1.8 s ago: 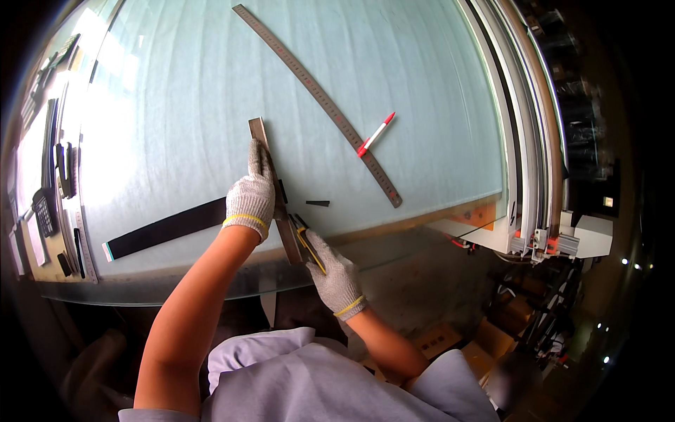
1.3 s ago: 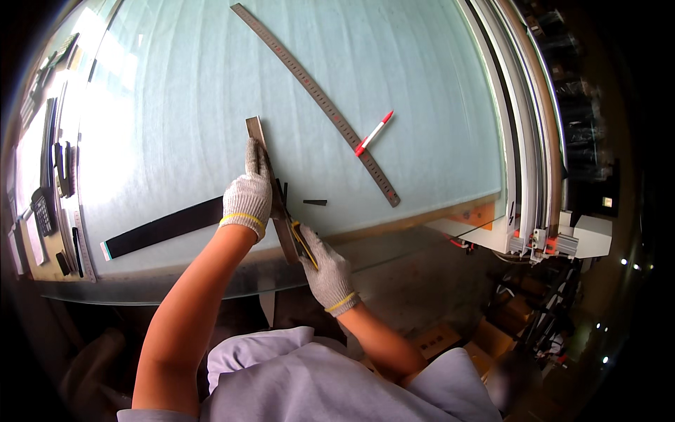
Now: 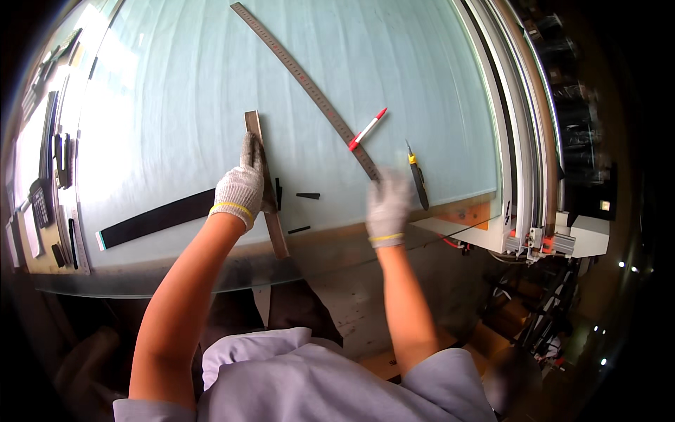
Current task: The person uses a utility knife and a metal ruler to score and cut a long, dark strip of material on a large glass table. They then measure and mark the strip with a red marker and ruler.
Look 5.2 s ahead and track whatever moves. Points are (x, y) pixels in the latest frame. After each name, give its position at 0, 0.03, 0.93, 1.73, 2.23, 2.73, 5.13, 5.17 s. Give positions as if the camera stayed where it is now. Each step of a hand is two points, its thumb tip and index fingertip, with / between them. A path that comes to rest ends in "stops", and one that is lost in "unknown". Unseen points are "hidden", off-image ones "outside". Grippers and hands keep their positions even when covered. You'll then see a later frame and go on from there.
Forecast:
short metal straightedge: (267, 185) (268, 185) (269, 191) (269, 191) (269, 191) (275, 192) (77, 178) (77, 178)
long black strip: (181, 210) (181, 210) (181, 210) (181, 210) (181, 210) (181, 210) (175, 242) (173, 243)
left hand: (257, 203)/(252, 140) (258, 204)/(254, 140) (285, 265)/(305, 249) (257, 410)/(255, 406) (272, 418)/outside (188, 330)/(174, 325) (128, 286)/(132, 284) (121, 284)/(123, 280)
right hand: (372, 187)/(382, 167) (352, 190)/(360, 170) (306, 245)/(300, 238) (267, 390)/(261, 387) (270, 388)/(264, 382) (288, 232)/(304, 217) (145, 272)/(131, 249) (141, 268)/(131, 248)

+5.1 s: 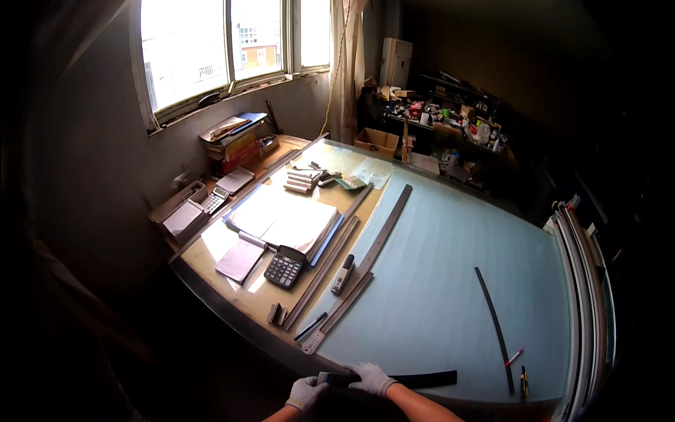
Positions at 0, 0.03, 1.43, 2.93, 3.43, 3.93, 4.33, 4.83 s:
yellow and black utility knife: (524, 382) (524, 382) (524, 382) (349, 307) stops
long steel ruler with red numbers: (499, 331) (499, 331) (499, 331) (499, 331) (499, 331) (493, 339) (504, 396) (424, 376)
red and white marker: (514, 358) (514, 358) (520, 356) (410, 360) (491, 369) (498, 397) outside (470, 383)
long black strip: (390, 381) (392, 381) (397, 368) (412, 368) (406, 370) (404, 368) (410, 367) (410, 365)
left hand: (327, 384)/(325, 384) (327, 379)/(325, 378) (360, 366)/(369, 343) (336, 324)/(329, 315) (308, 397)/(299, 370) (356, 373)/(356, 348) (356, 373)/(360, 349) (361, 378)/(362, 353)
right hand: (348, 385)/(344, 366) (351, 381)/(347, 365) (508, 364)/(514, 355) (398, 368)/(405, 358) (480, 370)/(490, 365) (487, 404)/(493, 398) outside (465, 395)/(465, 382)

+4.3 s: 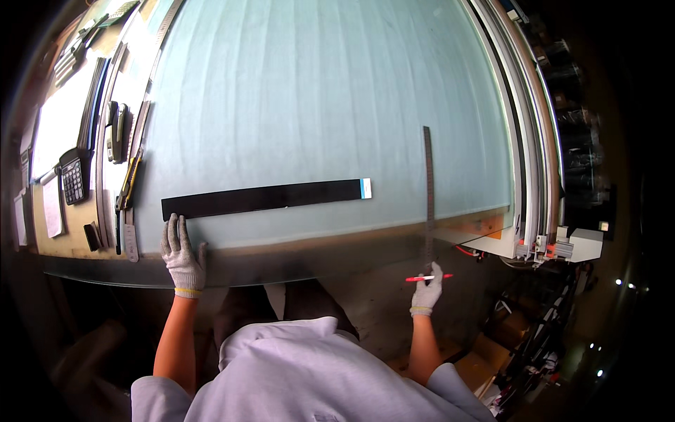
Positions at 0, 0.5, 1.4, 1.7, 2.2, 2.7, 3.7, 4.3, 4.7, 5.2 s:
long steel ruler with red numbers: (430, 204) (287, 203) (288, 197) (287, 198) (278, 200) (235, 197) hidden (213, 196) stops
red and white marker: (428, 277) (371, 210) (370, 192) (370, 192) (364, 192) (244, 229) (204, 216) (210, 226) (209, 232) (208, 232)
long black strip: (268, 197) (254, 202) stops
left hand: (200, 244)/(179, 217) (209, 249)/(185, 219) (213, 250)/(189, 218) (212, 251)/(187, 218) (208, 252)/(186, 219) (207, 254)/(189, 219) unknown
right hand: (417, 278)/(430, 263) (366, 219)/(358, 202) (363, 201)/(358, 184) (360, 201)/(357, 184) (355, 198)/(355, 183) (226, 213)/(227, 203) (187, 204)/(188, 202) (191, 214)/(192, 212) (191, 223)/(190, 219) (189, 224)/(190, 219)

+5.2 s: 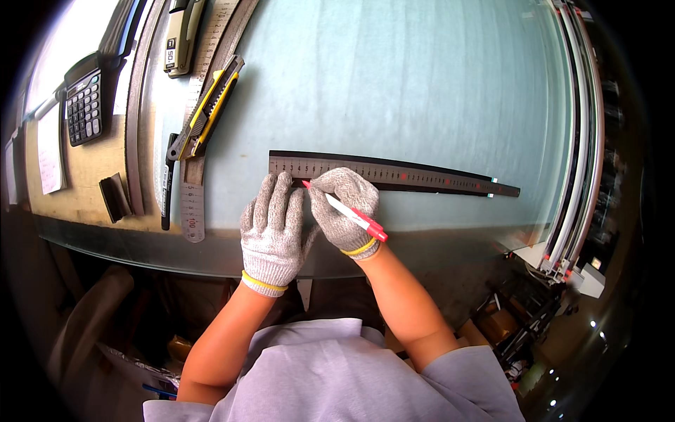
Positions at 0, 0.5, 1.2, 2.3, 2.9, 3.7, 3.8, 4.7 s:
red and white marker: (345, 210) (367, 207) (375, 188) (378, 198) (370, 212) (390, 212) (416, 205) (418, 192)
left hand: (309, 225)/(297, 189) (308, 227)/(297, 190) (304, 227)/(294, 189) (306, 225)/(293, 177) (307, 225)/(293, 177) (303, 224)/(291, 177) (301, 224)/(290, 177) (293, 224)/(286, 175)
right hand: (309, 191)/(317, 187) (331, 185)/(337, 186) (342, 163)/(350, 162) (343, 174)/(351, 175) (337, 189)/(345, 188) (360, 189)/(366, 190) (388, 182)/(391, 182) (392, 166)/(400, 170)

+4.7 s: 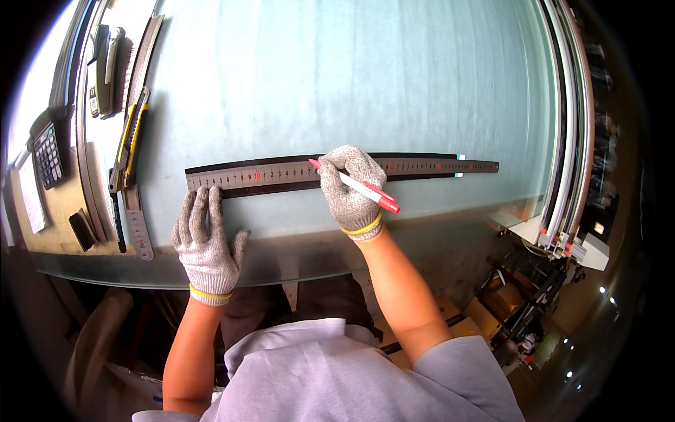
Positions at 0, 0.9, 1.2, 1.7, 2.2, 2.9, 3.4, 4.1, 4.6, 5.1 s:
red and white marker: (354, 185) (354, 210) (352, 211) (366, 214) (404, 180) (402, 182) (402, 182) (400, 204) (399, 200) (445, 192)
left hand: (235, 233)/(213, 188) (235, 232)/(212, 188) (237, 231)/(212, 188) (236, 231)/(212, 187) (229, 231)/(207, 188) (227, 231)/(204, 190) (227, 230)/(204, 189) (226, 229)/(203, 188) (226, 227)/(203, 188) (220, 229)/(200, 189)
right hand: (321, 160)/(328, 163) (322, 187)/(328, 189) (320, 188)/(327, 190) (334, 192)/(339, 196) (377, 157)/(381, 160) (372, 156)/(380, 162) (376, 157)/(382, 164) (371, 183)/(378, 184) (370, 181)/(378, 184) (421, 170)/(424, 173)

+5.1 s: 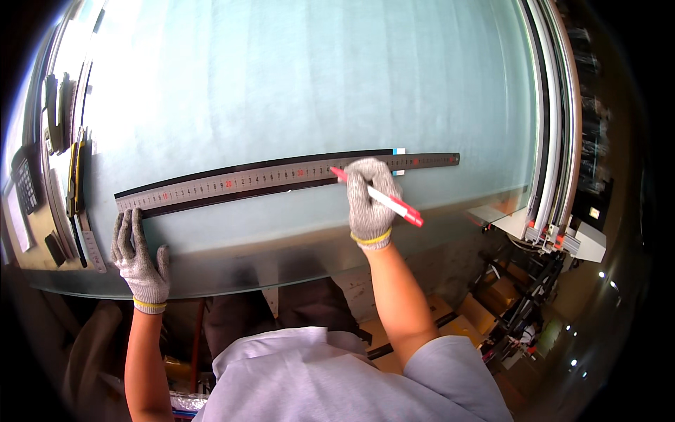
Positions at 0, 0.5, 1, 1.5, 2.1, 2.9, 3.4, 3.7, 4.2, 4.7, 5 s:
red and white marker: (377, 195) (368, 180) (367, 180) (370, 203) (367, 200) (369, 189) (410, 173) stops
right hand: (346, 172)/(347, 176) (338, 156)/(344, 161) (338, 156)/(343, 161) (339, 183)/(345, 184) (336, 182)/(343, 184) (342, 171)/(342, 175) (384, 151)/(388, 154) stops

